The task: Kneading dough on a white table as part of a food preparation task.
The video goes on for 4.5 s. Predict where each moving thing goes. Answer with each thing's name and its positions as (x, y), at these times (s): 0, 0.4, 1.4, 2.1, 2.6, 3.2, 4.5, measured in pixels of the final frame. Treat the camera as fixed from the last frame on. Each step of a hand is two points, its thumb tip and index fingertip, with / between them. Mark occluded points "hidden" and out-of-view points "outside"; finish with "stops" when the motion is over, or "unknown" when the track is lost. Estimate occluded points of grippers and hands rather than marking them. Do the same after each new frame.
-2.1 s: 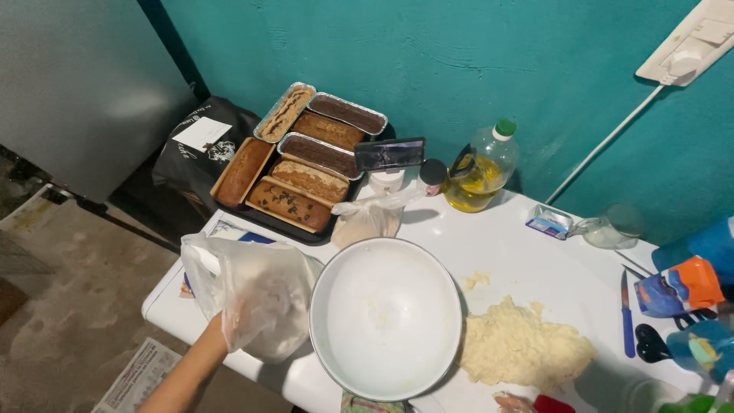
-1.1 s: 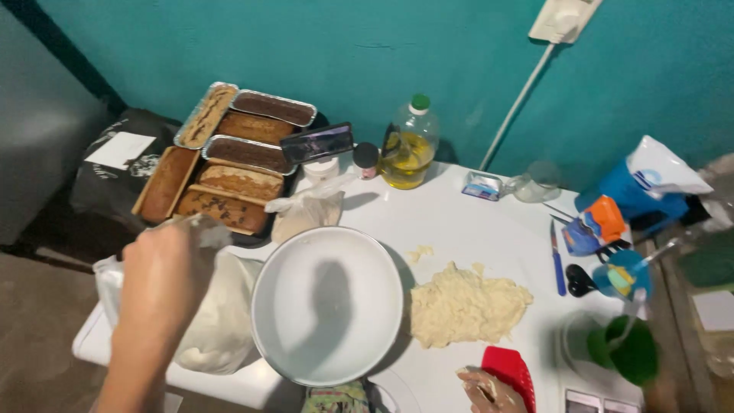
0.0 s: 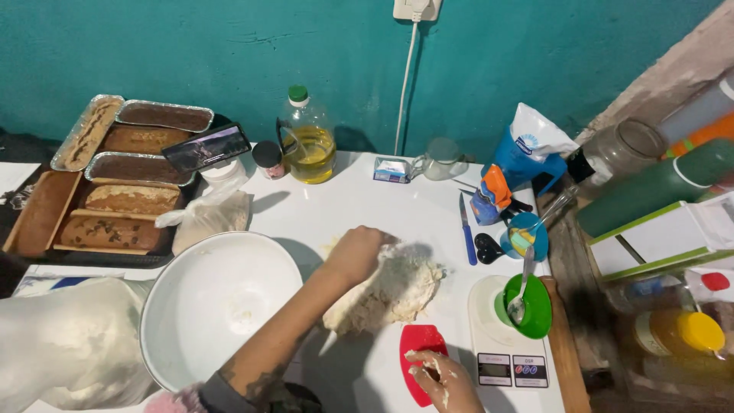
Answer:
pale dough: (390, 291) (390, 291) (377, 289) (373, 260) (368, 283) (382, 304) (358, 307)
left hand: (368, 252)/(395, 242) (320, 304)/(323, 291) (338, 298)/(317, 278) (366, 267)/(359, 249) (356, 313)/(356, 293) (334, 246)/(325, 238) (372, 337)/(402, 316)
right hand: (414, 371)/(412, 358) (397, 357)/(394, 344) (420, 267)/(431, 259) (366, 263)/(376, 238) (372, 315)/(374, 285) (421, 292)/(416, 276) (440, 274)/(410, 248)

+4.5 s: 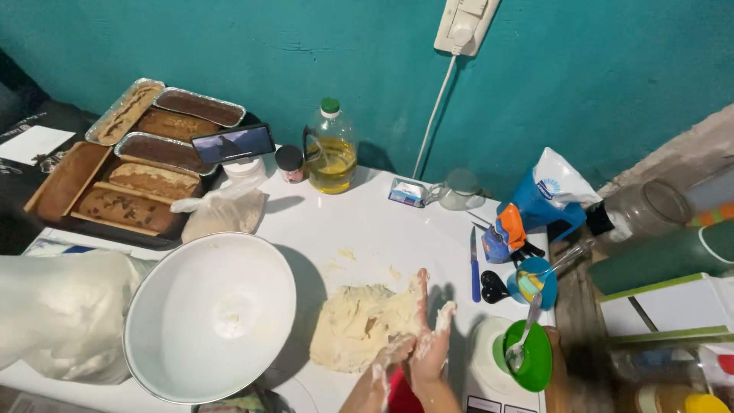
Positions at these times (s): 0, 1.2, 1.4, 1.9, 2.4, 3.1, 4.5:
pale dough: (361, 326) (368, 319) (368, 319) (368, 319) (368, 319) (368, 319) (368, 264)
red dough scraper: (400, 392) (400, 392) (400, 392) (400, 392) (414, 387) (365, 320) hidden
left hand: (371, 360)/(404, 343) (382, 360)/(379, 328) (425, 389)/(423, 347) (374, 329)/(372, 300) (337, 327)/(326, 289) (321, 311)/(343, 297) (354, 292)/(351, 266)
right hand: (451, 308)/(423, 275) (433, 361)/(431, 330) (458, 330)/(433, 304) (423, 364)/(435, 331) (412, 373)/(434, 357) (369, 343)/(375, 315) (400, 271)/(390, 239)

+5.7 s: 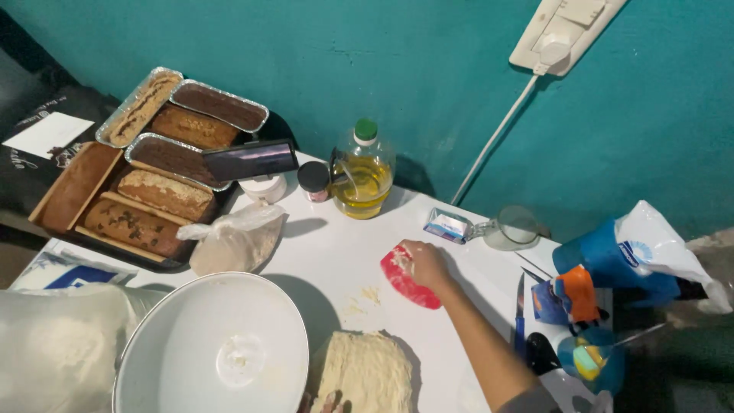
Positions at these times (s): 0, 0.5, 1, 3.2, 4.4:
pale dough: hidden (372, 396) (391, 381) (402, 378) (399, 363)
red dough scraper: (409, 276) (380, 365) (434, 380) (448, 405) outside
right hand: (399, 255)/(402, 249) (396, 370)/(387, 352) (439, 405)/(438, 387) (447, 401)/(443, 388) outside/(504, 394)

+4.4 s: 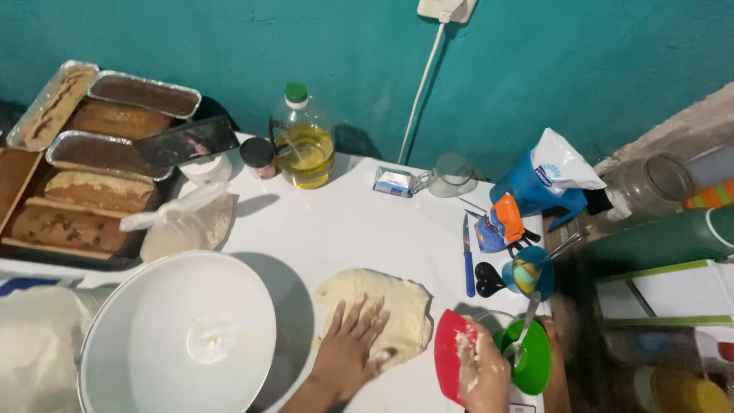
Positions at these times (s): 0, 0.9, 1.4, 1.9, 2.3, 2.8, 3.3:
pale dough: (374, 314) (365, 320) (367, 337) (383, 256) (384, 310) (387, 323) (396, 256)
red dough scraper: (454, 354) (396, 372) (438, 312) (403, 203) (406, 346) (442, 345) (430, 244)
left hand: (385, 357)/(384, 309) (346, 364)/(339, 327) (314, 330)/(318, 344) (367, 220)/(362, 195) (372, 387)/(370, 340) (353, 302)/(342, 285) (376, 225)/(386, 216)
right hand: (468, 347)/(469, 321) outside/(372, 397) (443, 292)/(447, 292) (398, 214)/(392, 205) (377, 379)/(372, 366) (455, 317)/(460, 312) (431, 263)/(423, 244)

